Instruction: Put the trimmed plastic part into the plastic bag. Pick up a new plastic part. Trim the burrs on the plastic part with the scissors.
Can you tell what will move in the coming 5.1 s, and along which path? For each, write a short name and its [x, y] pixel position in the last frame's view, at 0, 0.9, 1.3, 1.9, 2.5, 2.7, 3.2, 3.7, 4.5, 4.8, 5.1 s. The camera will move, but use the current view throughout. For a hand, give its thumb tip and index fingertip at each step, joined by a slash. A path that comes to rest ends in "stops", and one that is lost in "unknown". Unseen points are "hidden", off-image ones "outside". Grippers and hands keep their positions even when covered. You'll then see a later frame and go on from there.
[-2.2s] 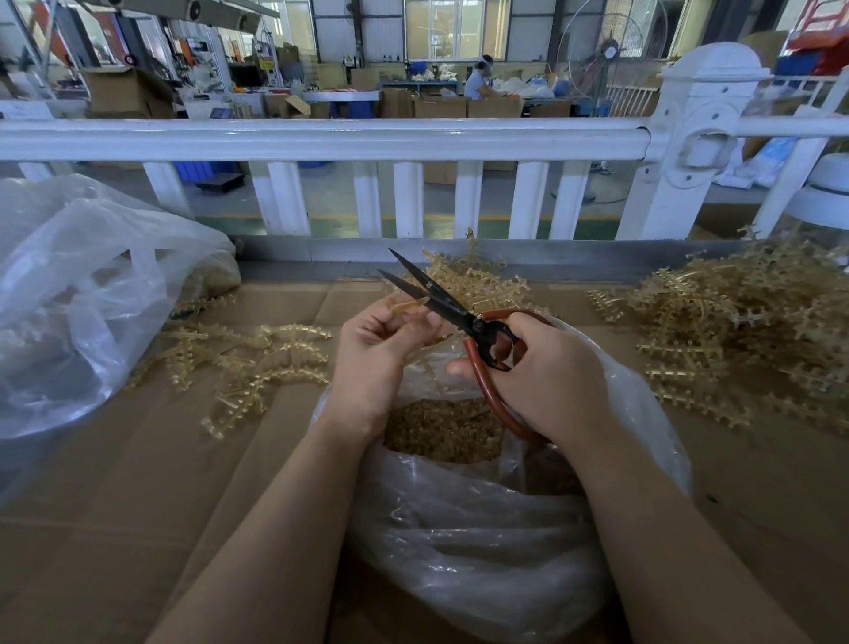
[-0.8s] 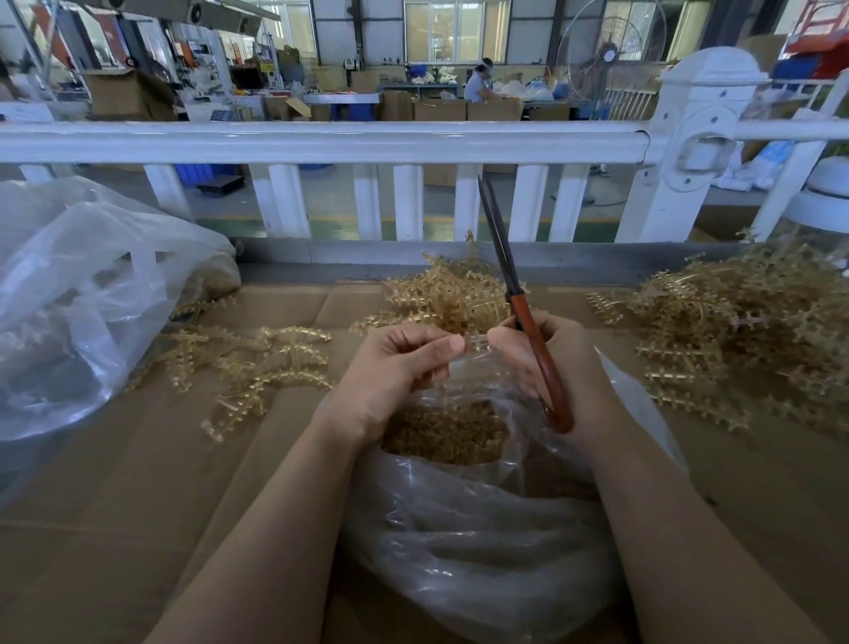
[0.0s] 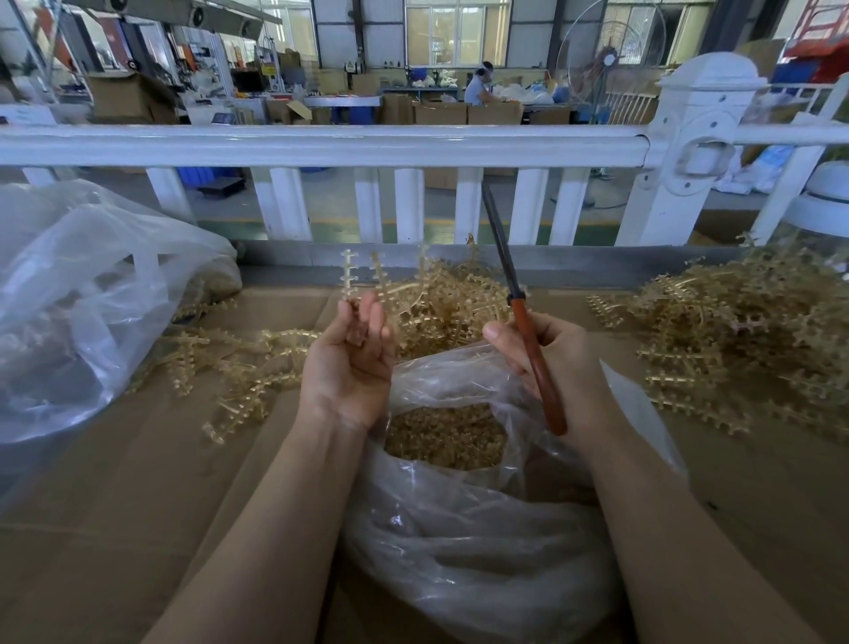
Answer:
red-handled scissors: [517, 303] [491, 323] [490, 323] [476, 340] stops
gold plastic sprig: [371, 295] [372, 293] [376, 312] [400, 303] [402, 292] stops
left hand: [357, 300]/[377, 295] [356, 294]/[369, 304] [362, 299]/[367, 313] [416, 318]/[414, 315] [416, 320]/[419, 320] [417, 319]/[418, 318] [417, 317]/[417, 314] [417, 317]/[415, 311] [423, 324]/[417, 329] [422, 319]/[413, 326] [419, 318]/[414, 320]
right hand: [481, 325]/[487, 340] [459, 348]/[477, 359] [458, 349]/[475, 360] [447, 372]/[471, 359] [446, 367]/[480, 342] [445, 368]/[482, 345] [447, 364]/[485, 353] [448, 365]/[486, 355] [445, 365]/[486, 348] [451, 361]/[494, 361] [450, 363]/[493, 363]

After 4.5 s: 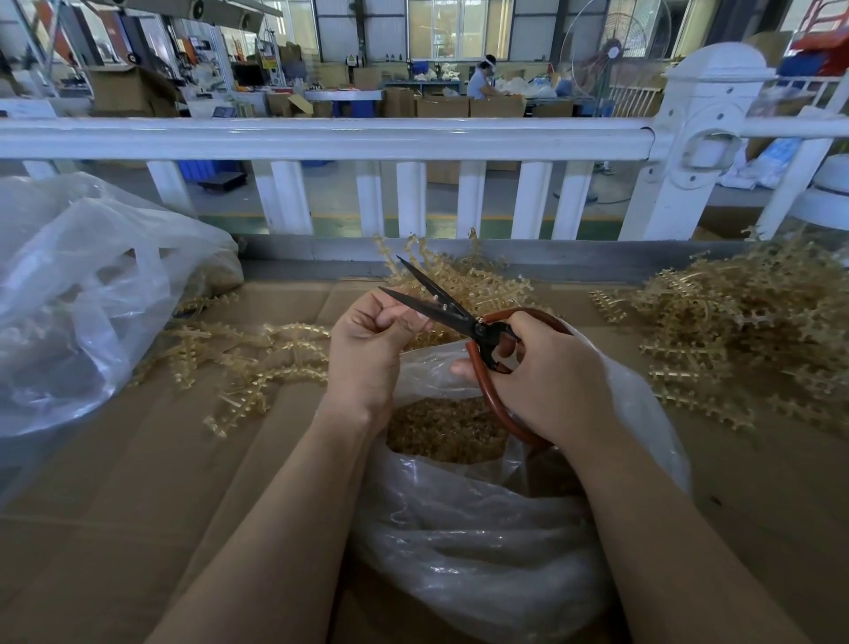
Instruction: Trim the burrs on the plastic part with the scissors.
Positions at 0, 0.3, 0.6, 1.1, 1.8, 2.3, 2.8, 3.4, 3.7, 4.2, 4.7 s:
red-handled scissors: [479, 329] [481, 330] [481, 330] [481, 330] [479, 331] [489, 315] [484, 320] [480, 326] stops
gold plastic sprig: [414, 280] [409, 278] [408, 279] [410, 278] [408, 280] [440, 316] [443, 316] [418, 280] stops
left hand: [426, 317]/[420, 322] [425, 312]/[417, 319] [423, 311]/[417, 313] [422, 314]/[416, 314] [419, 309]/[412, 304] [453, 332]/[438, 323] [456, 317]/[452, 332] [412, 303]/[423, 308] [414, 304]/[422, 313] [415, 305]/[424, 312] [413, 306]/[416, 321]
right hand: [449, 358]/[490, 342] [454, 355]/[498, 355] [453, 357]/[497, 357] [453, 355]/[500, 354] [455, 354]/[494, 353] [471, 336]/[483, 351] [468, 338]/[475, 347] [449, 359]/[487, 338] stops

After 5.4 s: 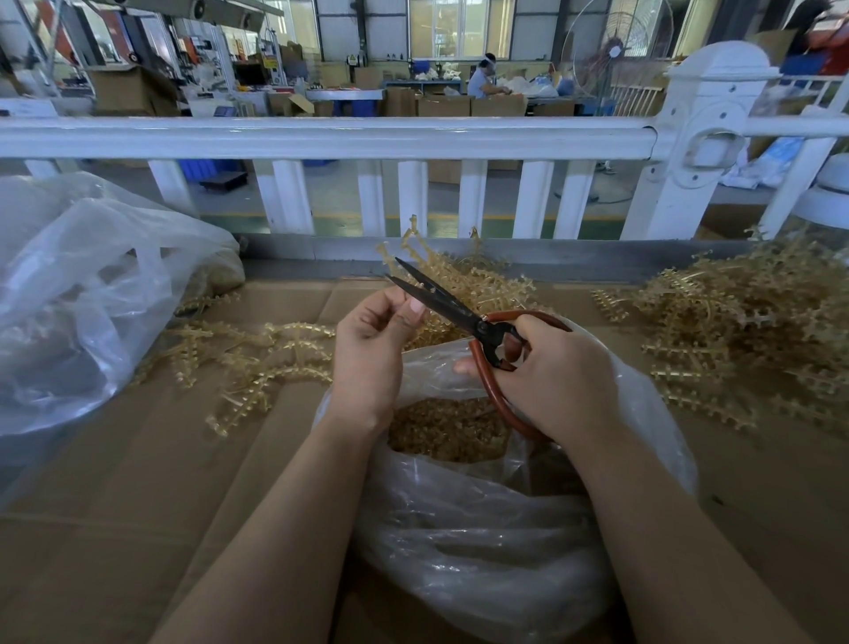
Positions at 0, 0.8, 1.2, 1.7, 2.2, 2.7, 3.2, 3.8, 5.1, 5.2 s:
red-handled scissors: [483, 328] [485, 327] [487, 327] [486, 328] [494, 311] [504, 304] [489, 319] [482, 328] stops
gold plastic sprig: [421, 276] [423, 280] [424, 277] [422, 278] [452, 296] [456, 310] [451, 308] [454, 291] stops
left hand: [422, 303]/[421, 323] [430, 309]/[434, 318] [430, 308]/[430, 324] [425, 309]/[430, 317] [454, 329]/[457, 334] [459, 331]/[453, 340] [446, 321]/[441, 327] [428, 312]/[434, 314] stops
right hand: [453, 355]/[506, 353] [459, 359]/[507, 356] [460, 354]/[518, 362] [458, 355]/[500, 354] [477, 334]/[486, 343] [481, 329]/[491, 337] [481, 337]/[490, 344] [450, 361]/[484, 339] [459, 351]/[495, 343] [457, 353]/[496, 347]

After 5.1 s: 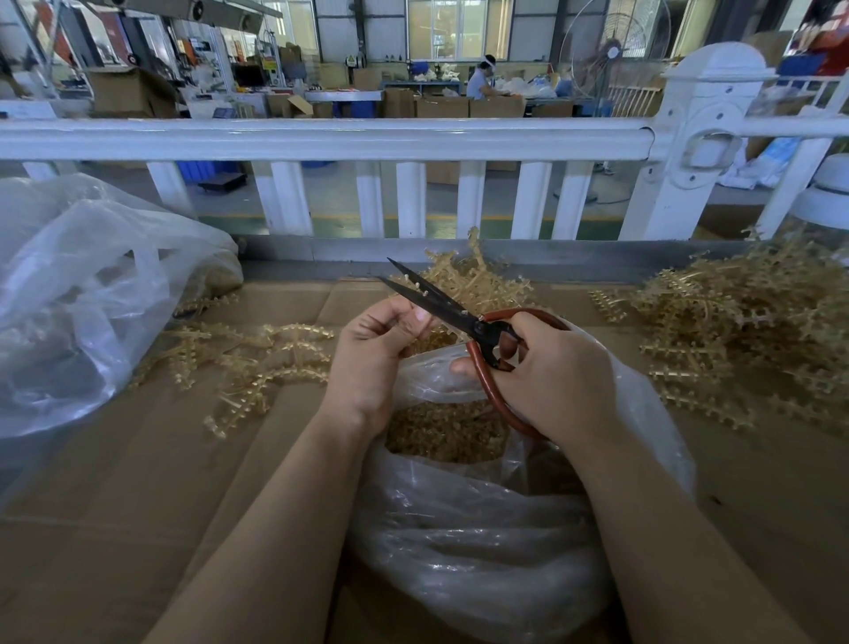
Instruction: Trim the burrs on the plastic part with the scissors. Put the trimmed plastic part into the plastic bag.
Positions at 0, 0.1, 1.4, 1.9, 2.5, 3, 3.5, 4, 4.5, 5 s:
red-handled scissors: [479, 328] [479, 328] [486, 327] [484, 327] [483, 328] [508, 312] [520, 304] [518, 302] [512, 307] [509, 309]
gold plastic sprig: [452, 293] [452, 294] [450, 303] [457, 300] [461, 301] [446, 315] [445, 301] [372, 259] [254, 353] [250, 361]
left hand: [430, 317]/[432, 321] [430, 316]/[432, 320] [424, 308]/[435, 318] [425, 310]/[434, 311] [425, 304]/[438, 302] [387, 303]/[393, 305] [381, 300]/[390, 299] [327, 298]/[344, 271] [234, 336]/[233, 335] [398, 318]/[402, 300]
right hand: [457, 352]/[494, 343] [456, 353]/[495, 347] [462, 352]/[505, 352] [457, 356]/[498, 348] [452, 357]/[492, 347] [473, 335]/[489, 341] [489, 319]/[508, 350] [492, 316]/[509, 348] [486, 323]/[507, 354] [484, 326]/[501, 352]

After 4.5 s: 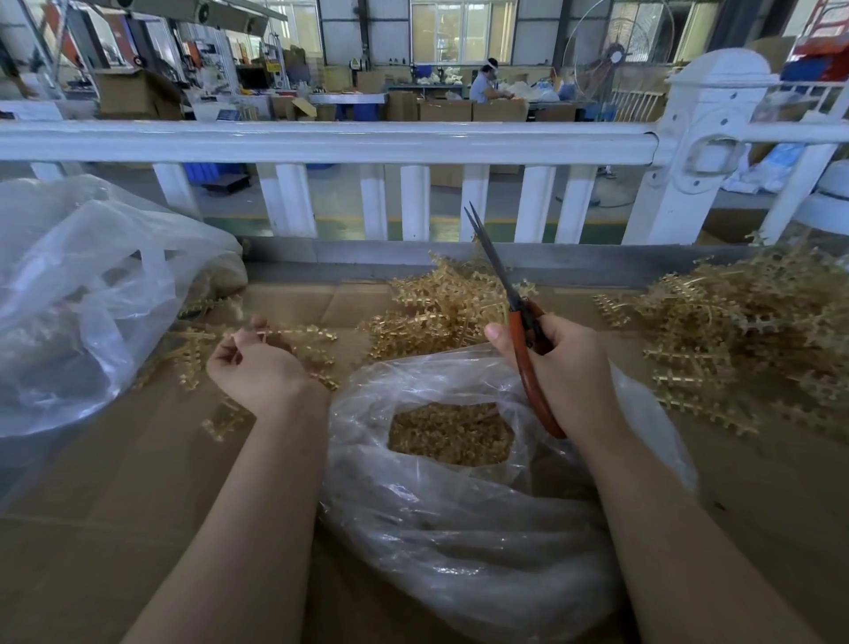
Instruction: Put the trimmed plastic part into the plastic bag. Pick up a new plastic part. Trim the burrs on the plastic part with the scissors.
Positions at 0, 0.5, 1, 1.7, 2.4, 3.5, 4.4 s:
red-handled scissors: [516, 309] [514, 311] [514, 311] [515, 311] [533, 303] [536, 298] [524, 304]
gold plastic sprig: hidden hidden [461, 321] [469, 316] [450, 287] [463, 336] [458, 338]
left hand: [239, 337]/[238, 335] [402, 320]/[407, 302] [457, 355]/[466, 343] [455, 345]/[459, 349] [424, 310]/[424, 295] [497, 364]/[489, 365] [494, 372]/[495, 377]
right hand: [491, 325]/[511, 357] [488, 328]/[505, 354] [485, 330]/[505, 354] [487, 330]/[505, 353] [501, 315]/[511, 346] [494, 331]/[502, 332] [483, 338]/[491, 338]

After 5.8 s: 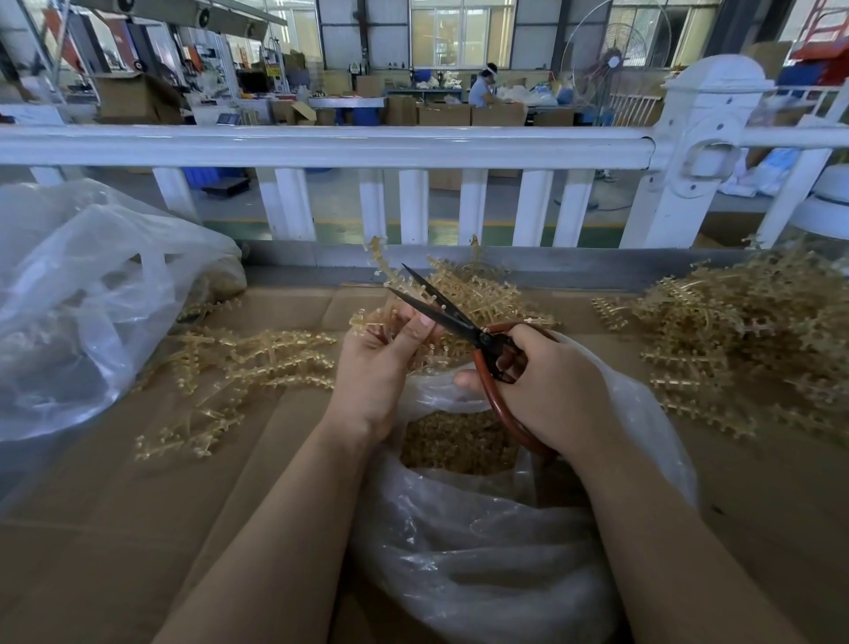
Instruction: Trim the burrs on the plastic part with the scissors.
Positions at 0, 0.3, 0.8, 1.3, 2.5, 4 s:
gold plastic sprig: [409, 311] [408, 312] [406, 311] [411, 312] [421, 328] [422, 333]
right hand: [451, 370]/[487, 352] [453, 368]/[492, 357] [454, 368]/[491, 357] [456, 366]/[493, 356] [455, 365]/[505, 371] [456, 369]/[497, 362]

